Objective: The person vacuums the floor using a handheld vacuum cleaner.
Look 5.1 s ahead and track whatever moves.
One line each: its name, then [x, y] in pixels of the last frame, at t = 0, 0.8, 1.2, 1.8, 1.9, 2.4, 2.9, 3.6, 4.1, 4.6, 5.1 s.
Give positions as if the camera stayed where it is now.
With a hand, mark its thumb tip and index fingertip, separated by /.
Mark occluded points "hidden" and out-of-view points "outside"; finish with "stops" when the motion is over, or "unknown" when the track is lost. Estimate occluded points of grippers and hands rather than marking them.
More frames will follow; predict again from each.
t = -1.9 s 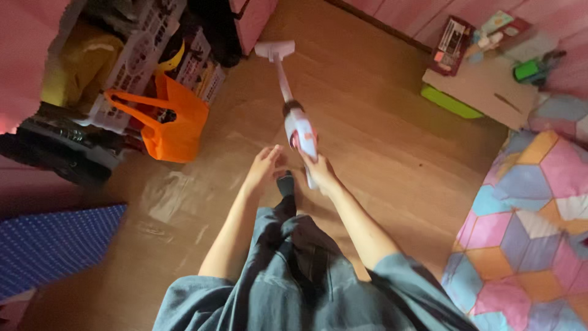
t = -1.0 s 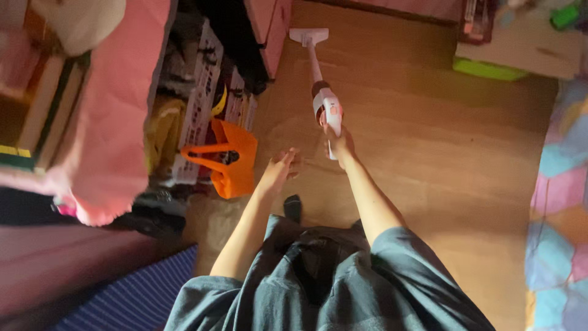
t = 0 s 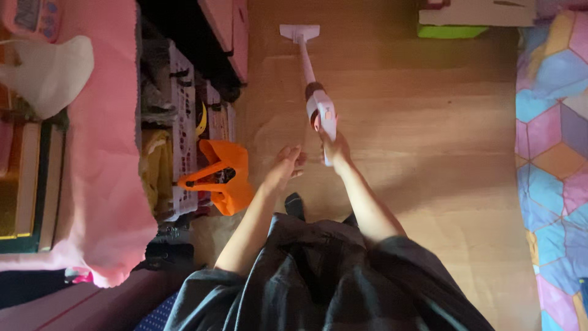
white stick vacuum cleaner: [316, 96] [336, 102] [347, 146] [369, 109] [378, 114] [401, 149] [414, 125] [459, 90] [488, 102] [494, 52] [518, 120]
left hand: [297, 148]/[302, 153] [303, 158]/[308, 161] [328, 160]/[333, 165] [338, 169]/[343, 170] [345, 168]/[349, 170] [368, 169]/[371, 170] [376, 172]/[379, 173] [426, 147]/[426, 150] [482, 104]/[480, 109] [460, 118]/[458, 122] [500, 132]/[498, 135]
right hand: [321, 129]/[323, 136] [341, 137]/[344, 138] [354, 189]/[355, 192] [371, 144]/[375, 149] [378, 148]/[381, 153] [408, 193]/[407, 193] [416, 160]/[415, 169] [460, 128]/[458, 135] [500, 152]/[495, 155] [495, 93]/[490, 98] [534, 170]/[523, 169]

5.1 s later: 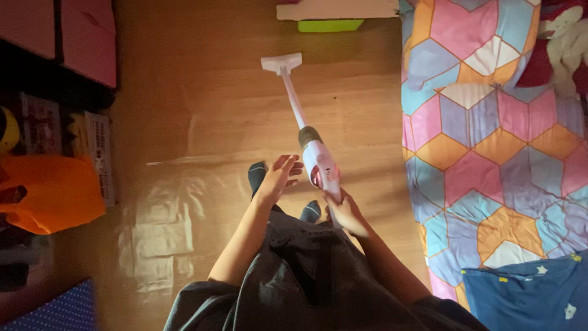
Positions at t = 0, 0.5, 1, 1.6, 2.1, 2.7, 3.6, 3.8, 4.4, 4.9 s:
white stick vacuum cleaner: [311, 143] [317, 116] [335, 114] [356, 113] [371, 130] [402, 128] [455, 96] [468, 105] [481, 69] [487, 30]
left hand: [292, 158]/[298, 158] [297, 161]/[302, 161] [309, 159]/[314, 160] [320, 157]/[324, 159] [343, 151]/[346, 155] [373, 147]/[375, 151] [427, 131]/[425, 137] [436, 122]/[433, 128] [458, 89]/[454, 94] [443, 83]/[440, 88]
right hand: [324, 193]/[322, 190] [327, 153]/[328, 160] [341, 151]/[344, 161] [361, 146]/[363, 161] [382, 171]/[379, 179] [412, 175]/[412, 182] [457, 134]/[452, 149] [476, 149]/[473, 161] [490, 113]/[487, 119] [487, 72]/[486, 83]

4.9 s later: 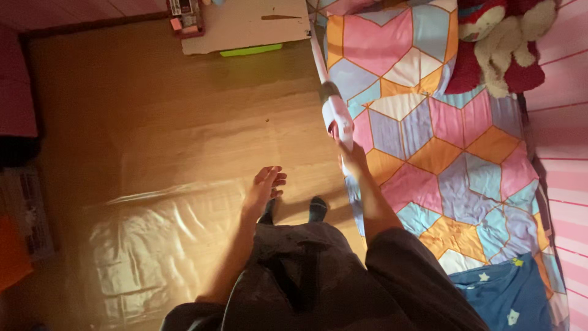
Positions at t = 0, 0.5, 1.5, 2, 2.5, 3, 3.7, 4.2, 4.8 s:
white stick vacuum cleaner: [332, 97] [320, 136] [269, 181] [244, 237] [239, 205] [232, 227] [196, 250] [156, 235] [139, 239]
left hand: [275, 169]/[281, 170] [287, 172]/[294, 171] [225, 229]/[238, 224] [219, 248]/[233, 243] [212, 263]/[226, 255] [193, 267]/[207, 258] [164, 277]/[179, 268] [145, 286]/[160, 276] [128, 287]/[145, 276]
right hand: [337, 142]/[340, 152] [327, 178]/[332, 190] [274, 207]/[289, 212] [252, 277]/[262, 282] [244, 234]/[253, 230] [243, 261]/[257, 266] [214, 289]/[222, 289] [169, 263]/[179, 260] [154, 263]/[164, 264]

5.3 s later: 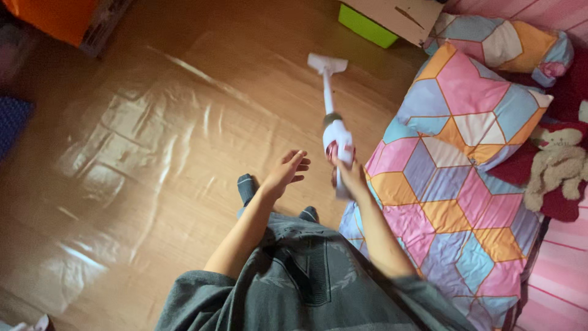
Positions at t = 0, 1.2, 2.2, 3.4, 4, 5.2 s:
white stick vacuum cleaner: [334, 126] [291, 113] [299, 87] [304, 104] [280, 50] [246, 54]
left hand: [301, 153]/[306, 155] [270, 132]/[276, 136] [274, 129]/[280, 134] [290, 116]/[296, 118] [270, 101]/[276, 104] [233, 72]/[241, 76]
right hand: [334, 156]/[335, 162] [284, 150]/[286, 154] [298, 116]/[301, 122] [319, 142]/[320, 145] [289, 83]/[291, 90] [264, 95]/[265, 98]

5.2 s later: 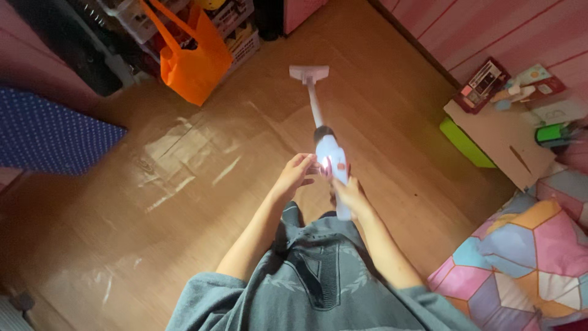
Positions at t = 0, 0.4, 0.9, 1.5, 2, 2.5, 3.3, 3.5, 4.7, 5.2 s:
white stick vacuum cleaner: [325, 141] [328, 102] [322, 119] [296, 164] [288, 136] [279, 190] [266, 194] [270, 178] [265, 138] [233, 177]
left hand: [311, 156]/[316, 158] [295, 168]/[300, 168] [293, 172]/[298, 173] [271, 168]/[275, 171] [252, 188]/[258, 189] [263, 192]/[268, 193] [246, 207]/[252, 209] [242, 199]/[247, 201] [211, 169]/[217, 174] [216, 172]/[221, 178]
right hand: [331, 178]/[330, 180] [328, 128]/[332, 137] [329, 151]/[332, 159] [294, 199]/[297, 206] [280, 159]/[282, 170] [276, 231]/[278, 235] [267, 235]/[265, 234] [267, 215]/[266, 219] [256, 166]/[258, 171] [215, 213]/[218, 210]

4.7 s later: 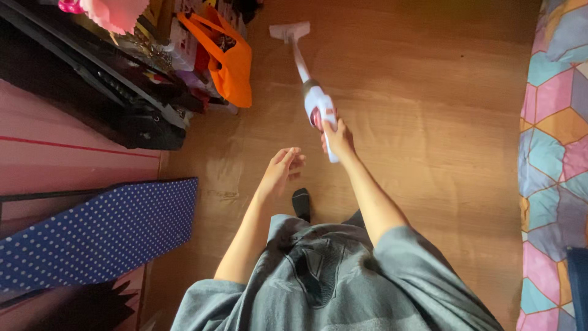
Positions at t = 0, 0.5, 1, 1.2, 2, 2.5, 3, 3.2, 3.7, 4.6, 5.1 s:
white stick vacuum cleaner: [313, 93] [316, 141] [326, 105] [327, 101] [334, 121] [336, 154] [344, 122] [348, 117] [358, 169] [366, 175] [391, 133]
left hand: [292, 150]/[299, 151] [298, 149]/[305, 152] [299, 157]/[306, 159] [299, 158]/[305, 160] [308, 164]/[314, 166] [315, 164]/[320, 167] [316, 166]/[320, 169] [310, 168]/[316, 169] [337, 166]/[342, 168] [352, 176]/[355, 177] [352, 178]/[356, 180]
right hand: [324, 121]/[327, 126] [324, 178]/[324, 176] [334, 133]/[337, 137] [334, 130]/[337, 135] [341, 153]/[349, 151] [343, 191]/[344, 190] [349, 152]/[355, 152] [353, 147]/[358, 150] [364, 210]/[364, 210] [369, 222]/[369, 220] [392, 165]/[387, 172]

